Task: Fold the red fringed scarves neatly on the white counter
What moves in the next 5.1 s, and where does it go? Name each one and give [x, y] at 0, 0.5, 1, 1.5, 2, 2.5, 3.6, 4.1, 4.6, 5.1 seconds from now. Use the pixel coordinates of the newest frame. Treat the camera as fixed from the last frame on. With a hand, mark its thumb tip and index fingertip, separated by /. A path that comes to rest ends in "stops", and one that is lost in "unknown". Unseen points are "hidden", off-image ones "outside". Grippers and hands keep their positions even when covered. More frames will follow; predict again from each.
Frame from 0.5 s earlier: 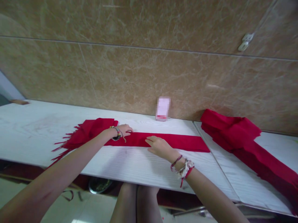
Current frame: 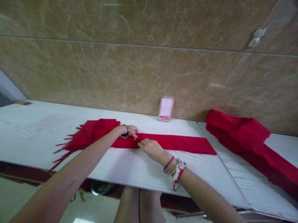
red fringed scarf: [135, 142] [136, 141] [136, 139] [142, 139] [146, 137] [161, 128] [144, 136] [143, 136] stops
left hand: [137, 138]/[136, 136] [138, 135]/[139, 135] [142, 133]/[140, 134] [146, 131]/[142, 133] [153, 131]/[152, 129] [178, 117]/[176, 115] [171, 145]/[184, 139] [175, 143]/[183, 138] [174, 140]/[186, 134] [177, 141]/[189, 139]
right hand: [142, 147]/[140, 147] [142, 145]/[141, 145] [140, 144]/[141, 146] [151, 140]/[148, 136] [156, 142]/[152, 137] [183, 132]/[174, 125] [213, 145]/[206, 135] [212, 149]/[204, 140] [210, 148]/[202, 140] [215, 148]/[203, 138]

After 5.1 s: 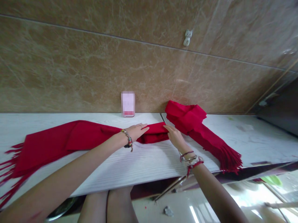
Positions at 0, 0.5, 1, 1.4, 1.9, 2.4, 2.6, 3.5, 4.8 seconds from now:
left hand: [137, 134]/[149, 130] [134, 141]/[149, 135] [150, 139]/[151, 130] [149, 143]/[151, 132] unknown
right hand: [170, 134]/[162, 126] [169, 137]/[159, 129] [161, 128]/[158, 124] [164, 129]/[161, 123] [164, 127]/[162, 122] [164, 127]/[159, 125] [162, 127]/[156, 124] [166, 131]/[160, 127] [141, 136]/[138, 130]

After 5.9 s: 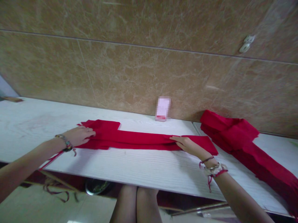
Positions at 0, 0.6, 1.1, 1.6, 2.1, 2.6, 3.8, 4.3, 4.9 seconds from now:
red fringed scarf: [137, 140] [139, 141] [140, 142] [149, 142] [149, 142] [152, 142] [141, 142] [143, 138] [166, 130]
left hand: [88, 136]/[93, 136] [102, 138]/[112, 137] [107, 145]/[115, 142] [141, 149]/[146, 141] [136, 148]/[140, 140] [141, 151]/[146, 142] [146, 138]/[145, 137] [153, 134]/[149, 134] [189, 116]/[186, 116]
right hand: [177, 142]/[168, 139] [178, 149]/[169, 148] [176, 150]/[170, 150] [158, 146]/[155, 138] [197, 145]/[192, 142] [182, 145]/[178, 138] [152, 147]/[151, 147] [154, 145]/[152, 142] [197, 130]/[187, 126]

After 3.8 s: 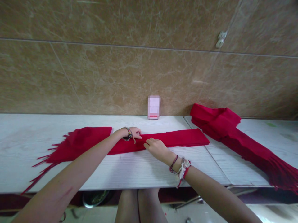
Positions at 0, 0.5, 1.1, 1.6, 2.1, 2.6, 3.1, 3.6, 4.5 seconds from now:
red fringed scarf: [136, 144] [137, 140] [158, 128] [173, 138] [175, 136] [176, 138] [162, 137] [157, 137] [155, 145]
left hand: [140, 139]/[140, 138] [147, 134]/[142, 134] [178, 112]/[176, 112] [203, 123]/[199, 119] [168, 136]/[179, 130] [169, 137]/[183, 135] [152, 122]/[159, 118] unknown
right hand: [147, 147]/[146, 148] [148, 145]/[146, 143] [186, 125]/[177, 122] [209, 133]/[205, 131] [208, 135]/[205, 132] [210, 136]/[206, 133] [197, 137]/[195, 124] [187, 144]/[184, 136] [193, 140]/[189, 139]

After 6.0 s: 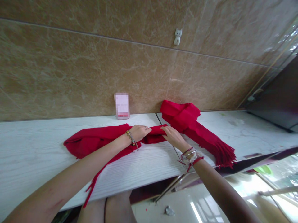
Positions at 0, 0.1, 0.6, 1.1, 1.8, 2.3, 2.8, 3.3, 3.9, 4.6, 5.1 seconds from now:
red fringed scarf: [114, 133] [114, 133] [114, 133] [116, 136] [126, 142] [115, 140] [102, 139] [102, 140] [98, 144] [99, 144] [102, 137]
left hand: [145, 131]/[148, 132] [144, 131]/[148, 132] [145, 131]/[150, 131] [143, 140]/[146, 141] [119, 141]/[130, 135] [89, 144]/[102, 136] [72, 143]/[87, 132] [63, 141]/[76, 139] [59, 153]/[72, 146] [108, 135]/[105, 137] [124, 118]/[122, 122]
right hand: [164, 133]/[160, 130] [165, 133]/[161, 129] [168, 131]/[163, 129] [168, 136]/[164, 137] [162, 144]/[155, 139] [154, 146]/[149, 137] [141, 144]/[137, 135] [141, 141]/[134, 139] [137, 144]/[130, 141] [109, 145]/[109, 142] [125, 134]/[117, 129]

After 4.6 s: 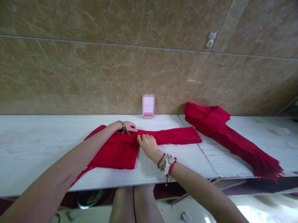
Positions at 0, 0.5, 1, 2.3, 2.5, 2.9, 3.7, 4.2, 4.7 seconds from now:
red fringed scarf: [131, 139] [136, 132] [148, 150] [138, 139] [136, 139] [137, 142] [125, 141] [127, 141] [130, 144]
left hand: [137, 132]/[134, 133] [154, 118]/[150, 121] [187, 138]/[185, 123] [158, 143]/[174, 137] [160, 146]/[174, 138] [134, 134]/[136, 124] unknown
right hand: [141, 140]/[139, 138] [156, 132]/[149, 127] [200, 132]/[197, 130] [188, 135]/[184, 129] [188, 138]/[183, 135] [166, 135]/[164, 127] [159, 143]/[153, 137] [159, 140]/[153, 138] [160, 145]/[151, 143]

